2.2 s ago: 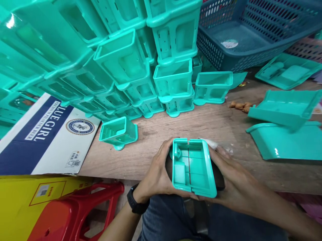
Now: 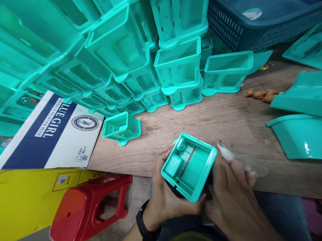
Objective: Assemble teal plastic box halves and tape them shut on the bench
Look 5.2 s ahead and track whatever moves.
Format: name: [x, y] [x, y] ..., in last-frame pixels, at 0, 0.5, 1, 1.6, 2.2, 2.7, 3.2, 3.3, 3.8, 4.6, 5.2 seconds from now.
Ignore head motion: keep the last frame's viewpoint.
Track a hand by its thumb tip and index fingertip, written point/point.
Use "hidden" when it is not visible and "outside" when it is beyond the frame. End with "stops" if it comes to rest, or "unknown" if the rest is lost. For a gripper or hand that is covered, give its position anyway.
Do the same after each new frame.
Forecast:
teal plastic box with joined halves: [189, 167] [192, 167] [193, 167] [192, 168] [192, 166] [197, 164] [199, 164] [195, 162] [179, 173] [179, 178] [185, 180]
left hand: [208, 196]/[176, 151] [205, 187]/[177, 154] [203, 205]/[174, 153] [203, 190]/[175, 153] [202, 191]/[174, 151] [205, 189]/[173, 150] [200, 184]/[174, 151] [196, 182]/[172, 152] [190, 186]/[171, 154] [198, 198]/[170, 156] [203, 192]/[181, 161]
right hand: [205, 187]/[214, 146] [205, 181]/[211, 147] [229, 131]/[187, 130] [210, 129]/[188, 141] [209, 139]/[193, 134] [215, 171]/[204, 171] [210, 172]/[202, 169] [206, 173]/[197, 166] [166, 205]/[165, 153] [173, 192]/[168, 151] [179, 161]/[170, 159]

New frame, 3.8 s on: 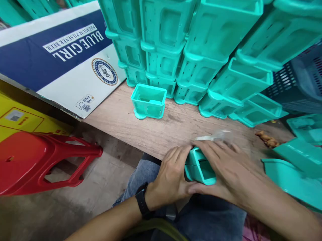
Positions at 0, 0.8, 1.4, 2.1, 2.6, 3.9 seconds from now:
teal plastic box with joined halves: [202, 166] [221, 170] [222, 173] [208, 174] [218, 174] [212, 167]
left hand: [202, 180]/[196, 148] [218, 191]/[213, 149] [224, 188]/[222, 157] [203, 191]/[196, 163] [206, 140]/[210, 139] [247, 169]/[235, 156]
right hand: [190, 188]/[193, 145] [238, 178]/[222, 146] [249, 157]/[217, 152] [243, 175]/[228, 157] [264, 158]/[233, 146] [243, 141]/[228, 137]

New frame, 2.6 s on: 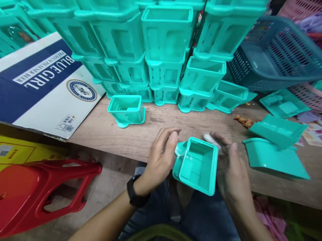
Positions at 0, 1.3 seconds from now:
left hand: [177, 135]/[183, 134] [217, 154]/[208, 145]
right hand: [231, 141]/[211, 135] [217, 129]/[207, 128]

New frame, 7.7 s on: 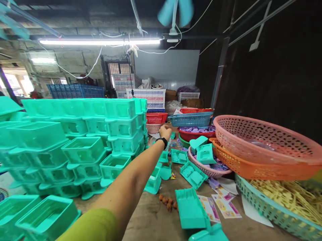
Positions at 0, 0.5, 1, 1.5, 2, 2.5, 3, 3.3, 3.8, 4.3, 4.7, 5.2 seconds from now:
deep teal plastic box half: [210, 234] [210, 234] [210, 234] outside outside outside outside outside outside outside outside outside
shallow teal plastic box half: hidden hidden [176, 148] outside outside outside outside outside outside outside outside outside
left hand: [174, 126]/[171, 126] [174, 150]/[171, 146] [175, 153]/[178, 148] outside outside outside/[103, 220] outside/[101, 227] outside/[99, 232] outside/[99, 233] outside/[98, 234] outside/[99, 234] outside/[99, 232]

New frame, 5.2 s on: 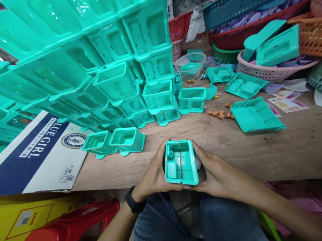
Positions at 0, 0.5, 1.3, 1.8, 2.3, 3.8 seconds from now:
deep teal plastic box half: [188, 162] [187, 162] [180, 161] [180, 162] [179, 161] [184, 171]
shallow teal plastic box half: [173, 161] [171, 161] [166, 157] [165, 156] [164, 156] [171, 159]
left hand: [193, 191]/[172, 139] [192, 193]/[168, 138] [188, 192]/[170, 149] [183, 176]/[163, 151] [181, 177]/[162, 153] [182, 188]/[166, 153]
right hand: [184, 186]/[179, 143] [183, 185]/[180, 146] [177, 175]/[186, 141] [186, 173]/[186, 148] [167, 178]/[162, 171] [195, 140]/[175, 143]

